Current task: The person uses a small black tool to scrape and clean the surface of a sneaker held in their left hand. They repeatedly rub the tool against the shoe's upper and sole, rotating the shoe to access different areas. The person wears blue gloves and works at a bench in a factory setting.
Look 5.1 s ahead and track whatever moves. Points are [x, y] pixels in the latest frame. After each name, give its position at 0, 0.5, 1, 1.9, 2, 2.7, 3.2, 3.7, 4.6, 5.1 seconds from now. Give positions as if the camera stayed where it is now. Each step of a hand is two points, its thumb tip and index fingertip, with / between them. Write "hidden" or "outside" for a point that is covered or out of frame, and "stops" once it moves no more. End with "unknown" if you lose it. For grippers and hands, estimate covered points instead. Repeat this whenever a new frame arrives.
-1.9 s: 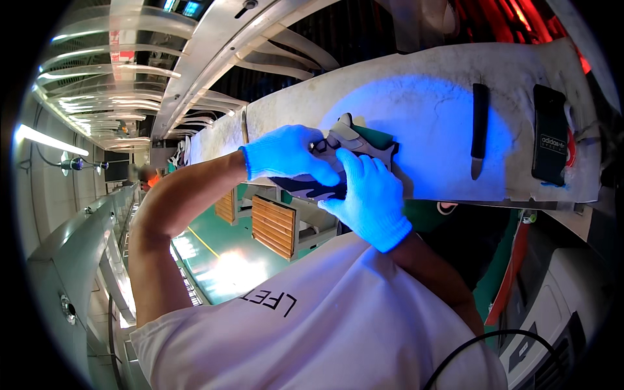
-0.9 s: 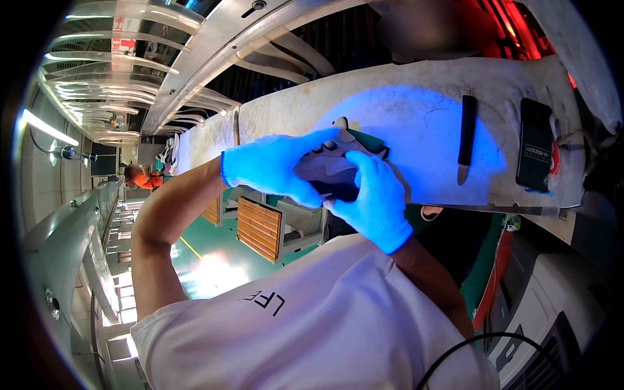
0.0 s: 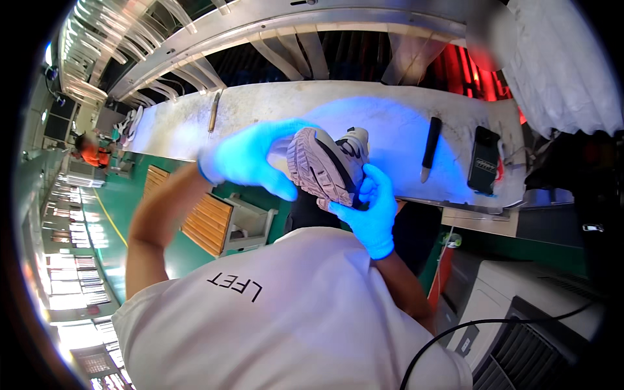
grey, white and black sneaker on a green last: [330, 166] [339, 174] [362, 170] [290, 190] [291, 189] [332, 201] [344, 216] [354, 217] [347, 203] [335, 198]
left hand: [290, 198]/[323, 140] [329, 187]/[326, 141] [349, 214]/[348, 192] [297, 241]/[278, 221] [296, 239]/[280, 222] [319, 260]/[328, 254] [349, 273]/[357, 263] [356, 273]/[370, 260] [349, 265]/[359, 246] [330, 241]/[326, 201]
right hand: [326, 204]/[362, 167] [342, 205]/[369, 174] [355, 207]/[378, 176] [262, 234]/[287, 188] [264, 239]/[288, 189] [321, 278]/[327, 220] [343, 287]/[357, 240] [359, 278]/[379, 241] [355, 268]/[358, 233] [328, 246]/[338, 195]

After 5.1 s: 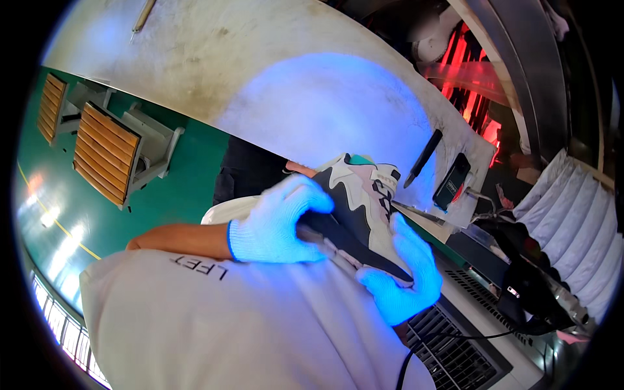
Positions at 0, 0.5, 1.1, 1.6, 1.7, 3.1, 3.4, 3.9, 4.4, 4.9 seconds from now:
grey, white and black sneaker on a green last: [356, 216] [358, 201] [348, 152] [361, 153] [365, 166] [357, 151] [350, 151] [355, 136] [423, 180] [436, 188]
left hand: [330, 254]/[335, 210] [348, 259]/[356, 252] [371, 215]/[393, 194] [363, 207]/[385, 182] [347, 189]/[387, 161] [344, 191]/[366, 165] [353, 175]/[378, 156] [320, 124]/[368, 95] [400, 207]/[433, 152] [404, 201]/[432, 154]
right hand: [351, 278]/[389, 239] [343, 283]/[359, 258] [357, 219]/[382, 187] [357, 201]/[377, 169] [360, 197]/[381, 165] [359, 195]/[376, 162] [364, 168]/[379, 142] [404, 128]/[391, 125] [466, 181]/[464, 137] [453, 202]/[473, 151]

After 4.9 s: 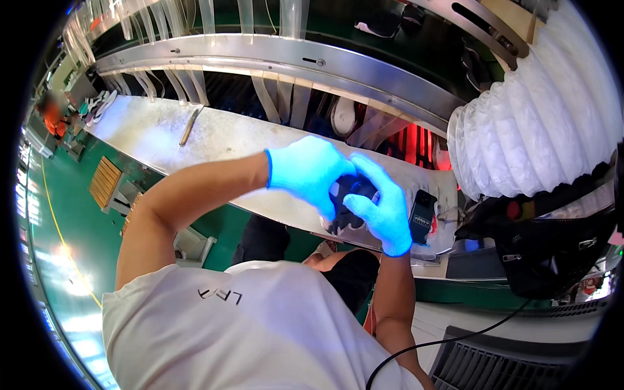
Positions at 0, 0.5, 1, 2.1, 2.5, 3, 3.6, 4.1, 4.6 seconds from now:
grey, white and black sneaker on a green last: [351, 197] [342, 167] [290, 259] [290, 257] [291, 256] [292, 256] [296, 254] [322, 230] [318, 234]
left hand: [330, 213]/[346, 180] [348, 209]/[323, 168] [287, 286]/[292, 259] [279, 282]/[273, 264] [280, 282]/[271, 260] [281, 282]/[272, 258] [292, 279]/[302, 226] [318, 271]/[318, 205] [314, 274]/[313, 221]
right hand: [356, 195]/[365, 161] [356, 161]/[366, 156] [278, 292]/[289, 267] [281, 287]/[292, 269] [279, 282]/[293, 266] [282, 282]/[297, 267] [290, 281]/[315, 239] [310, 278]/[346, 215] [306, 273]/[335, 228]

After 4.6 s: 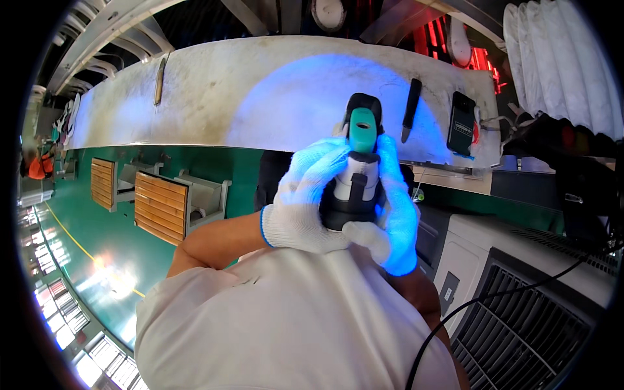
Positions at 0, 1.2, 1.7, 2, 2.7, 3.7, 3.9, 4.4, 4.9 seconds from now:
grey, white and black sneaker on a green last: [356, 168] [290, 141] [283, 135] [283, 139] [271, 145] [318, 110] [353, 110] [339, 119] [343, 115]
black-handled knife: [410, 110] [402, 99] [336, 98] [326, 118] [311, 118] [403, 118] [405, 114] [396, 96] [388, 106]
left hand: [358, 218]/[350, 155] [290, 201]/[267, 118] [293, 187]/[265, 108] [298, 182]/[274, 104] [295, 187]/[272, 125] [365, 133]/[363, 101] [324, 142]/[327, 76] [339, 148]/[359, 72] [350, 147]/[369, 85]
right hand: [351, 224]/[375, 153] [394, 91]/[403, 77] [334, 55]/[333, 87] [371, 59]/[341, 81] [332, 56]/[321, 91] [394, 88]/[393, 85] [390, 83]/[382, 81] [368, 85]/[369, 83] [428, 64]/[397, 74]

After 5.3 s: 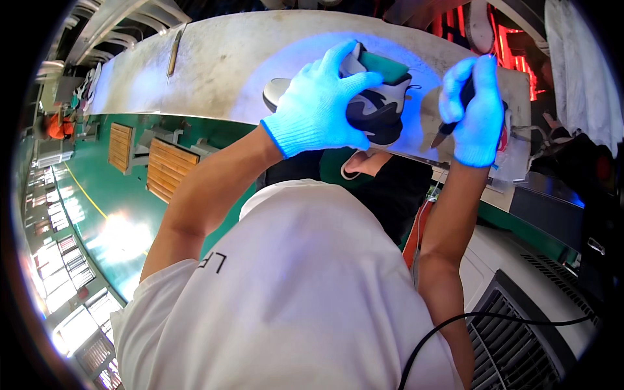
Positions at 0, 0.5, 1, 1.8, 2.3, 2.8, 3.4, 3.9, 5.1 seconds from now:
grey, white and black sneaker on a green last: [351, 99] [350, 98] [344, 101] [341, 108] [340, 121] [342, 118] [345, 121] [345, 97] [344, 96]
black-handled knife: [456, 112] [400, 145] [399, 158] [398, 141] [396, 138] [398, 140] [402, 144] [437, 133] [445, 91]
left hand: [359, 138]/[377, 81] [356, 143]/[375, 86] [349, 146]/[372, 89] [346, 149]/[369, 101] [349, 153]/[367, 112] [346, 156]/[368, 111] [346, 155]/[368, 115] [348, 141]/[373, 77] [346, 137]/[376, 78]
right hand: [480, 65]/[456, 74] [371, 130]/[397, 104] [377, 143]/[386, 108] [413, 97]/[404, 100] [390, 109]/[386, 105] [400, 110]/[390, 108] [411, 107]/[408, 109] [475, 98]/[461, 111] [435, 69]/[460, 69]

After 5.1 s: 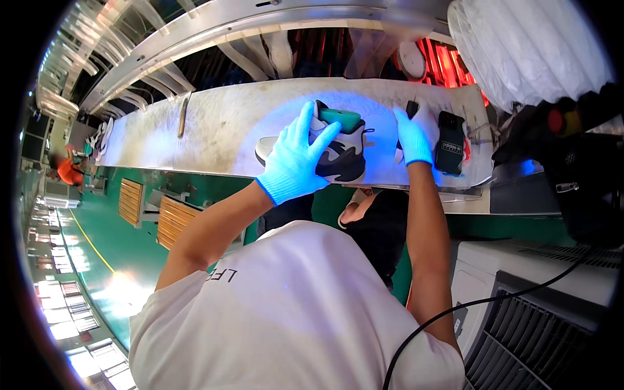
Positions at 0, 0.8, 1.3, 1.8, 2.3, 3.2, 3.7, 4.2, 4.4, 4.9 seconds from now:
grey, white and black sneaker on a green last: [322, 146] [322, 150] [327, 128] [333, 123] [326, 128] hidden hidden hidden hidden hidden
black-handled knife: [407, 125] [400, 132] [401, 135] [380, 166] [406, 151] [399, 138] [406, 142] stops
left hand: [326, 179]/[339, 126] [335, 171]/[339, 122] [318, 148]/[323, 107] [316, 147]/[319, 100] [305, 152]/[306, 109] unknown
right hand: [395, 109]/[418, 102] [347, 152]/[357, 130] [395, 123]/[414, 109] [364, 158]/[373, 155] [396, 140]/[409, 129] [389, 132]/[405, 119] [394, 135]/[407, 122] stops

